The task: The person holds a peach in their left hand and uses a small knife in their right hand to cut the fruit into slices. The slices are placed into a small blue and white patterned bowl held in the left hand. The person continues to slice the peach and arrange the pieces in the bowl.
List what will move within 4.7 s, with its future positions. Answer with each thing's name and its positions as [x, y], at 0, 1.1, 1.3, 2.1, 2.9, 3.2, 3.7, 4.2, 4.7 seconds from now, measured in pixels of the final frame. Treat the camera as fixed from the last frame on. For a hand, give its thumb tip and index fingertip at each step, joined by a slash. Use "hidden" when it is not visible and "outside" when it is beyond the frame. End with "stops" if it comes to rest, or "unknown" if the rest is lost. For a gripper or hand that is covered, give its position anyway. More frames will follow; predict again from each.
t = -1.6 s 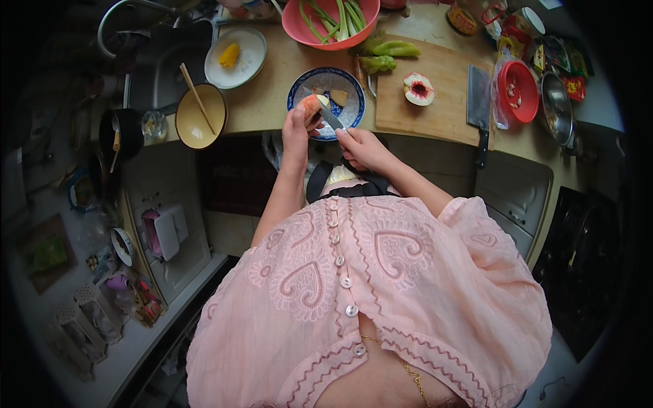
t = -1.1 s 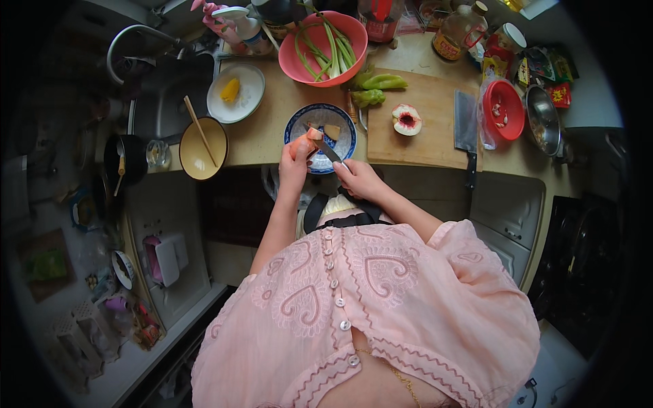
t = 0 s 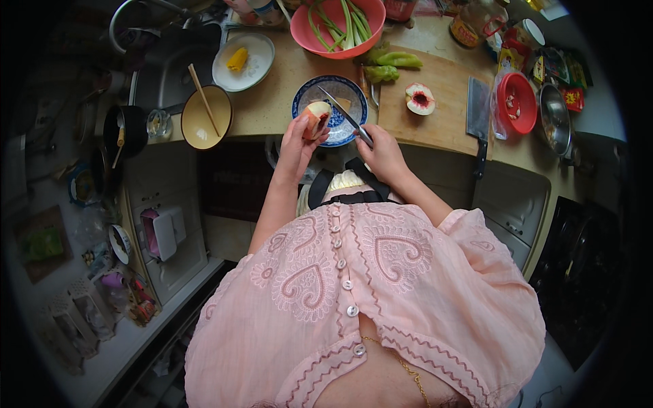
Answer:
small knife: [349, 119] [366, 122] [353, 124] [344, 130] [339, 126] [340, 129] stops
left hand: [300, 116]/[314, 112] [291, 114]/[313, 107] [299, 116]/[319, 109] [307, 116]/[317, 109] [317, 118]/[318, 110] [317, 118]/[317, 111] stops
right hand: [358, 138]/[362, 134] [369, 144]/[378, 145] [352, 140]/[366, 142] [347, 142]/[361, 142] [344, 140]/[358, 139] [345, 142]/[359, 141] stops

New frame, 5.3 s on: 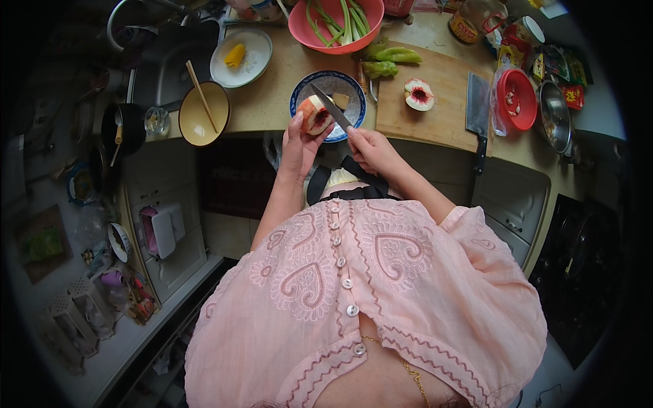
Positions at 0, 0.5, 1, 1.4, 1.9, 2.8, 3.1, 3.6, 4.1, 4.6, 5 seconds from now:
left hand: [297, 112]/[315, 106] [299, 113]/[315, 105] [300, 112]/[315, 104] [302, 113]/[317, 106] [303, 111]/[319, 106] [299, 109]/[305, 108] [306, 109]/[306, 107] [305, 111]/[302, 110] [305, 111]/[304, 107] [310, 111]/[305, 106] [312, 110]/[303, 110]
right hand: [349, 131]/[356, 151] [347, 132]/[354, 153] [344, 134]/[354, 154] [343, 134]/[353, 154] [343, 134]/[353, 155] [349, 131]/[358, 141] [348, 139]/[360, 142] stops

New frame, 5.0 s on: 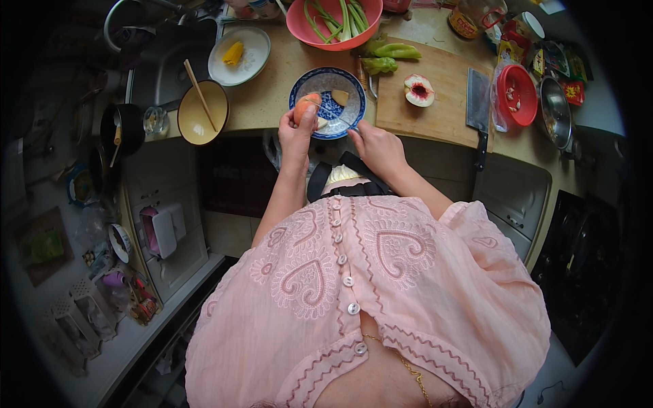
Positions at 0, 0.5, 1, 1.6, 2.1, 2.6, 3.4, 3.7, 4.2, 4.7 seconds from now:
partly sliced peach half: [307, 106] [307, 108] [313, 113] [319, 114] [311, 111] [312, 112] [318, 107] [321, 107] [311, 107] [292, 111]
small knife: [343, 120] [340, 118] [336, 90] [325, 89] [337, 97] [338, 115] [334, 119] [335, 119] [337, 113] [339, 104]
left hand: [312, 107]/[303, 107] [308, 108]/[305, 108] [321, 119]/[311, 107] [325, 121]/[315, 109] [301, 114]/[310, 102] [300, 116]/[314, 101] [301, 107]/[319, 99] [304, 108]/[320, 100] [295, 104]/[310, 99] [273, 110]/[287, 102]
right hand: [350, 134]/[363, 136] [347, 134]/[360, 138] [323, 108]/[334, 113] [329, 109]/[335, 101] [345, 108]/[345, 118] [352, 124]/[349, 139] [340, 126]/[341, 143] [340, 129]/[343, 146] [343, 119]/[343, 137] [345, 116]/[354, 116]

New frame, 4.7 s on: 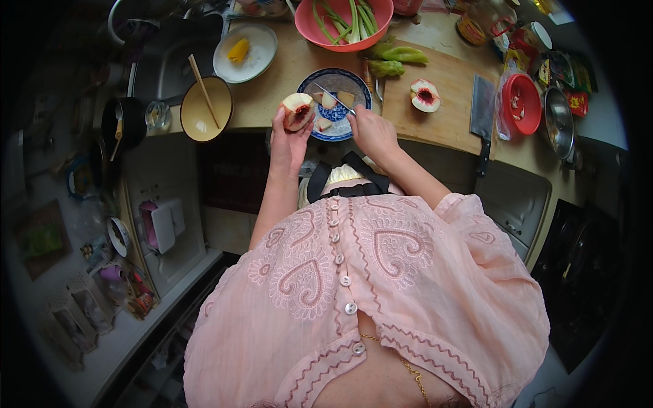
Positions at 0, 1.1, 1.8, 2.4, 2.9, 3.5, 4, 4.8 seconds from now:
partly sliced peach half: [297, 111] [320, 110] stops
small knife: [345, 106] [344, 123] [344, 124] [339, 120] stops
left hand: [278, 109]/[292, 101] [307, 110]/[320, 101] [311, 114]/[318, 103] [320, 118]/[320, 105] stops
right hand: [350, 117]/[359, 118] [349, 137]/[356, 132] [350, 140]/[357, 136] [349, 140]/[361, 139] stops

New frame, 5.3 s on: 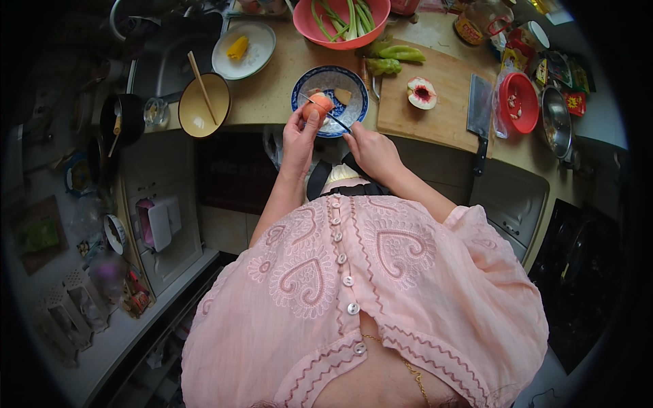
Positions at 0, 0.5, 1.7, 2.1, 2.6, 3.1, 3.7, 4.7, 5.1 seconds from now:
left hand: [316, 111]/[316, 101] [317, 113]/[315, 103] [299, 107]/[318, 100] [300, 107]/[318, 100] [300, 108]/[319, 101] [298, 107]/[318, 100] [302, 107]/[319, 100] [307, 107]/[323, 103] [311, 106]/[326, 104]
right hand: [346, 137]/[358, 136] [345, 137]/[358, 137] [344, 127]/[356, 146] stops

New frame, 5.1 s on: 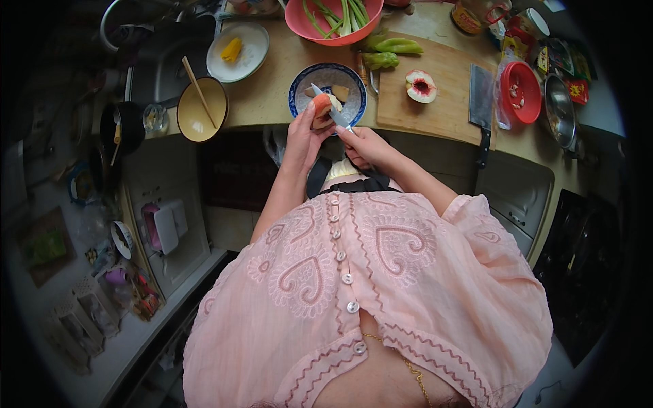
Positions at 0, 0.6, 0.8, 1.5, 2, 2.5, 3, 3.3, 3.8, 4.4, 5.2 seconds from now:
partly sliced peach half: [322, 108] [319, 104] [312, 105] [309, 105] [310, 106] [309, 106] [312, 104] [312, 104] [311, 104] [305, 109] [312, 105]
small knife: [340, 120] [341, 113] [341, 108] [337, 114] [336, 115] [334, 115] [332, 112] stops
left hand: [307, 105]/[323, 103] [302, 100]/[318, 98] [299, 100]/[312, 97] [304, 104]/[303, 103] [306, 105]/[305, 102] [307, 106]/[309, 102] [311, 105]/[311, 102] [309, 104]/[311, 103] [305, 102]/[308, 101] [292, 113]/[309, 96] [298, 105]/[319, 94]
right hand: [338, 130]/[352, 145] [341, 124]/[350, 141] [346, 124]/[358, 134] [345, 132]/[360, 134] [347, 132]/[361, 134] [341, 129]/[354, 131] [340, 126]/[354, 126] [340, 126]/[354, 126] [340, 127]/[352, 130] [344, 124]/[353, 143] [339, 121]/[348, 141]

